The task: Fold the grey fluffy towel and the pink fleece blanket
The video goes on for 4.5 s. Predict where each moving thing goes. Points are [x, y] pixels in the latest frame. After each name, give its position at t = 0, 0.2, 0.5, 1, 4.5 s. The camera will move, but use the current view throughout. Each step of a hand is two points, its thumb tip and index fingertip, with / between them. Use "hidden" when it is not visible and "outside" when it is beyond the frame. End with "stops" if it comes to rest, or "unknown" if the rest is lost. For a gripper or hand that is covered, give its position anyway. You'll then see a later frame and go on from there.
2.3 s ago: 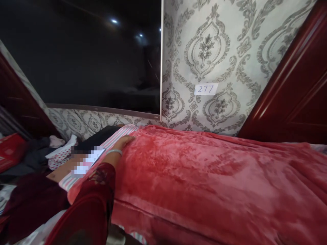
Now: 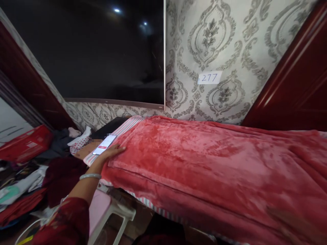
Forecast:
pink fleece blanket: hidden [237, 160] [232, 159] [218, 152] hidden

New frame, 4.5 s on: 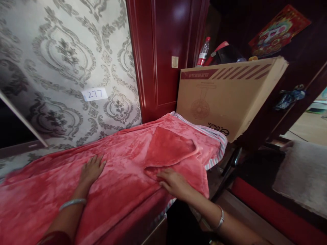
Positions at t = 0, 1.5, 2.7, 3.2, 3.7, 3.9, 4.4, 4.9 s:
pink fleece blanket: hidden [98, 180] [98, 192] [94, 198] [93, 203] [93, 199] [90, 203] [94, 200]
left hand: [103, 161]/[101, 155] [112, 173]/[118, 175] [103, 181]/[107, 176] [141, 215]/[143, 208] [146, 216]/[150, 212] [148, 214]/[152, 211] [149, 213]/[154, 220] [142, 206]/[145, 204]

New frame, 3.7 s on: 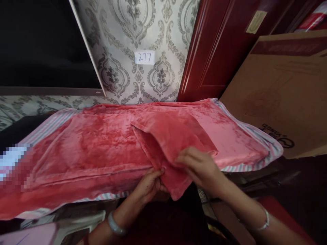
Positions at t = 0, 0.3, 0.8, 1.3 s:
left hand: [167, 170]/[169, 169] [168, 169]/[171, 169] [170, 169]/[173, 176] [165, 162]/[167, 162]
right hand: [186, 161]/[176, 164] [184, 180]/[177, 180] [184, 187]/[177, 183] [185, 181]/[177, 173]

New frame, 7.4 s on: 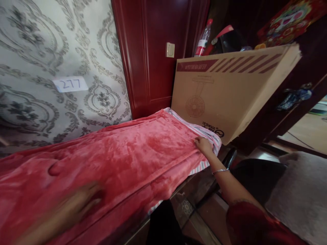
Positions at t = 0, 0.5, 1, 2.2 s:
pink fleece blanket: [87, 174] [109, 164] [113, 164] [113, 159]
right hand: [195, 141]/[193, 140] [175, 128]/[173, 126] [163, 122]/[163, 123] [181, 131]/[179, 128]

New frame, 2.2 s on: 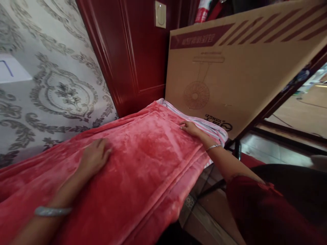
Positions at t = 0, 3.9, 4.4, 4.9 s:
pink fleece blanket: [97, 177] outside outside outside
left hand: [110, 149]/[108, 142] [54, 178]/[47, 166] [53, 172]/[49, 157] [55, 183]/[59, 166]
right hand: [180, 128]/[178, 124] outside outside outside

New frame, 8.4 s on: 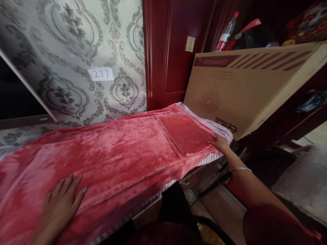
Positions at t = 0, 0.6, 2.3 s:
pink fleece blanket: [118, 150] [112, 156] [137, 149]
left hand: [80, 188]/[80, 177] [79, 191]/[79, 179] [143, 127]/[144, 126]
right hand: [204, 138]/[209, 132] [178, 151]/[176, 145] [166, 123]/[163, 122]

